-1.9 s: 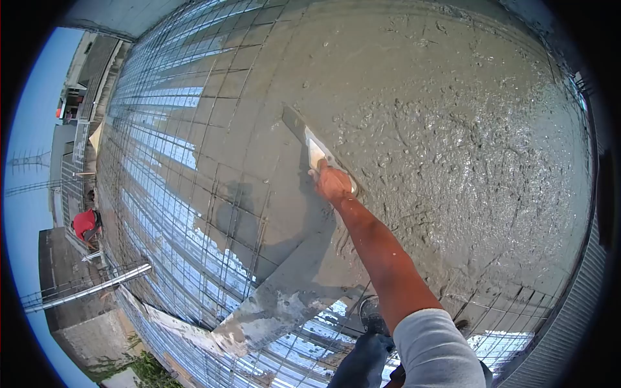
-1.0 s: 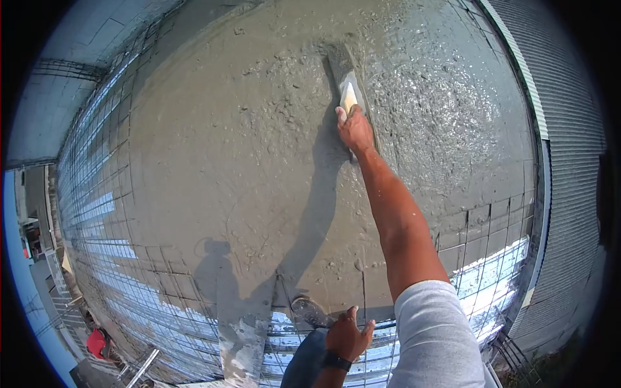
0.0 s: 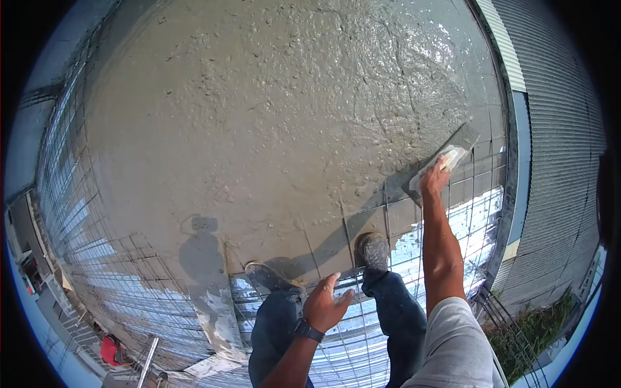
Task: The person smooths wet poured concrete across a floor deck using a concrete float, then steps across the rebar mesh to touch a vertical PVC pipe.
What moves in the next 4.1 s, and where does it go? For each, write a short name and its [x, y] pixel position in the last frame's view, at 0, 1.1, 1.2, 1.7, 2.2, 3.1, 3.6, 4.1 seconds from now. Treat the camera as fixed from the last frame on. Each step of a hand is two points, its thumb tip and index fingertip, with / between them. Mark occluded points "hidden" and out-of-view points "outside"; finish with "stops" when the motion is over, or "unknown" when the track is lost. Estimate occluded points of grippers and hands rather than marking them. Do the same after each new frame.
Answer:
long rectangular concrete float with pale handle: [442, 161] [342, 161] [363, 159] [389, 184] [270, 170] [447, 180] [475, 248] [474, 303]
left hand: [351, 293]/[336, 274] [334, 306]/[326, 295] [335, 303]/[326, 293] [341, 302]/[334, 290] [342, 294]/[333, 283] [325, 290]/[320, 279] [348, 320]/[339, 311] [435, 341]/[422, 330]
right hand: [441, 154]/[434, 163] [334, 187]/[351, 181] [352, 183]/[367, 180] [378, 206]/[387, 205] [268, 194]/[278, 182] [437, 190]/[442, 198] [470, 251]/[465, 256] [472, 306]/[465, 309]

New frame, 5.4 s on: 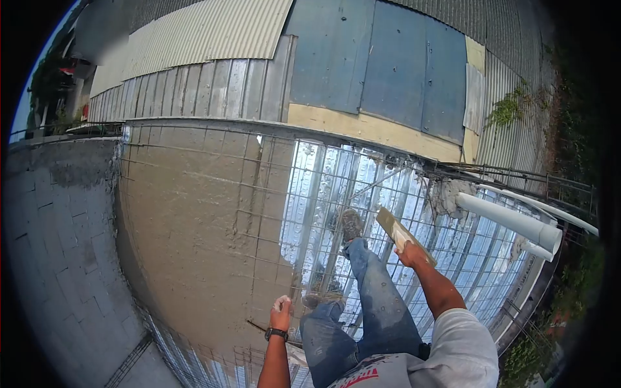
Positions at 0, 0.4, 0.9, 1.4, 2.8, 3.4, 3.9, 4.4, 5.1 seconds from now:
long rectangular concrete float with pale handle: [404, 238] [415, 231] [403, 218] [373, 182] [408, 184] [406, 189] [365, 168] [367, 171] [421, 225]
left hand: [288, 299]/[287, 298] [301, 267]/[297, 266] [279, 212]/[279, 218] [259, 198]/[261, 205] [323, 200]/[321, 206] [316, 193]/[313, 199] [265, 187]/[265, 193] [275, 196]/[275, 201] [356, 207]/[350, 210]
right hand: [396, 250]/[407, 248] [407, 240]/[417, 241] [393, 224]/[406, 228] [363, 192]/[379, 196] [400, 193]/[410, 196] [398, 196]/[408, 200] [355, 177]/[367, 179] [357, 179]/[366, 178] [414, 227]/[421, 224]

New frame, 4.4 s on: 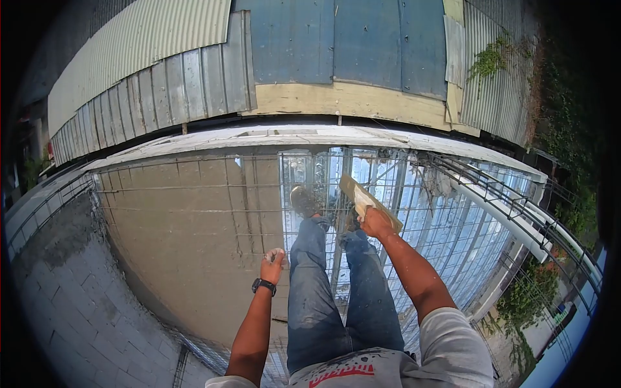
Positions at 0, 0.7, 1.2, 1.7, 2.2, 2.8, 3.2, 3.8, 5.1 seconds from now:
long rectangular concrete float with pale handle: [370, 206] [423, 235] [404, 258] [381, 271] [375, 312] [351, 351] [363, 342] [417, 345] [490, 303]
left hand: [282, 251]/[282, 252] [365, 257]/[358, 255] [332, 260]/[324, 258] [296, 247]/[286, 245] [362, 274]/[353, 266] [409, 312]/[406, 303] [435, 280]/[430, 273] [494, 284]/[493, 276] [531, 243]/[529, 238]
right hand: [361, 219]/[368, 212] [416, 241]/[422, 233] [399, 262]/[406, 255] [375, 277]/[383, 269] [370, 313]/[376, 308] [356, 349]/[354, 346] [366, 340]/[365, 339] [420, 343]/[417, 342] [491, 302]/[489, 302]

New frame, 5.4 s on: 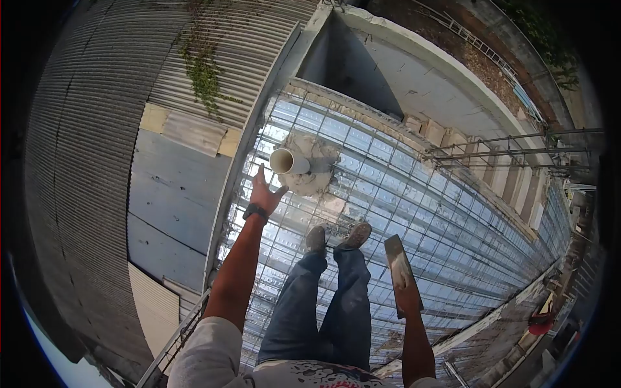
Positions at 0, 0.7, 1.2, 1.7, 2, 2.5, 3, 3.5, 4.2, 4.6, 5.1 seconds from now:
long rectangular concrete float with pale handle: [402, 275] [416, 227] [411, 206] [394, 203] [378, 187] [392, 196] [384, 186] [388, 186] [384, 179] [392, 177] [385, 169]
left hand: [285, 189]/[260, 165] [295, 170]/[271, 154] [295, 170]/[274, 155] [294, 166]/[271, 151] stops
right hand: [397, 285]/[404, 273] [412, 235]/[415, 224] [408, 215]/[411, 204] [391, 210]/[394, 200] [379, 200]/[379, 187] [388, 205]/[391, 193] [382, 196]/[385, 184] [386, 195]/[388, 183] [386, 189]/[388, 177] [391, 186]/[394, 174] [387, 180]/[388, 168]

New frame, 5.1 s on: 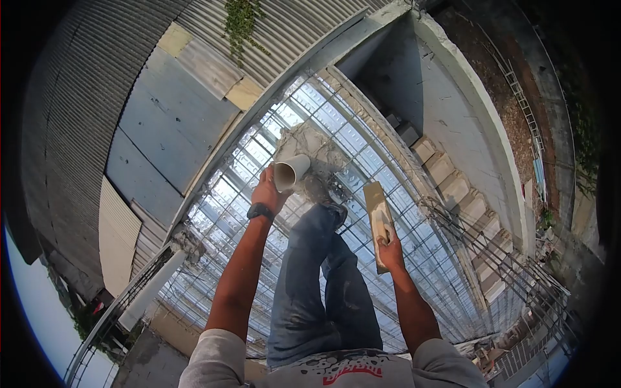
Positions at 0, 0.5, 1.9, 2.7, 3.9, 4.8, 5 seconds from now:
long rectangular concrete float with pale handle: [382, 225] [388, 227] [372, 217] [380, 230] [361, 221] [356, 219] [354, 210]
left hand: [291, 192]/[272, 164] [291, 192]/[272, 163] [290, 192]/[271, 164] [290, 192]/[272, 164] [290, 229]/[276, 210] [278, 192]/[263, 167] [288, 185]/[277, 164]
right hand: [379, 238]/[386, 225] [384, 238]/[392, 226] [370, 232]/[378, 217] [376, 241]/[383, 229] [351, 233]/[362, 224] [348, 227]/[359, 219] [352, 219]/[361, 211]

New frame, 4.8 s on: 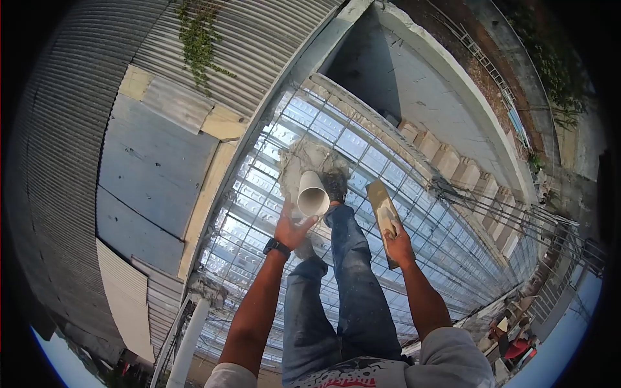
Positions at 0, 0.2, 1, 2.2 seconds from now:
long rectangular concrete float with pale handle: [390, 222] [386, 214] [404, 177] [369, 187]
left hand: [315, 219]/[288, 197] [322, 209]/[301, 190] [320, 204]/[298, 191] [316, 286]/[322, 280]
right hand: [386, 232]/[392, 222] [388, 224]/[392, 214] [407, 187]/[409, 174] [375, 196]/[370, 179]

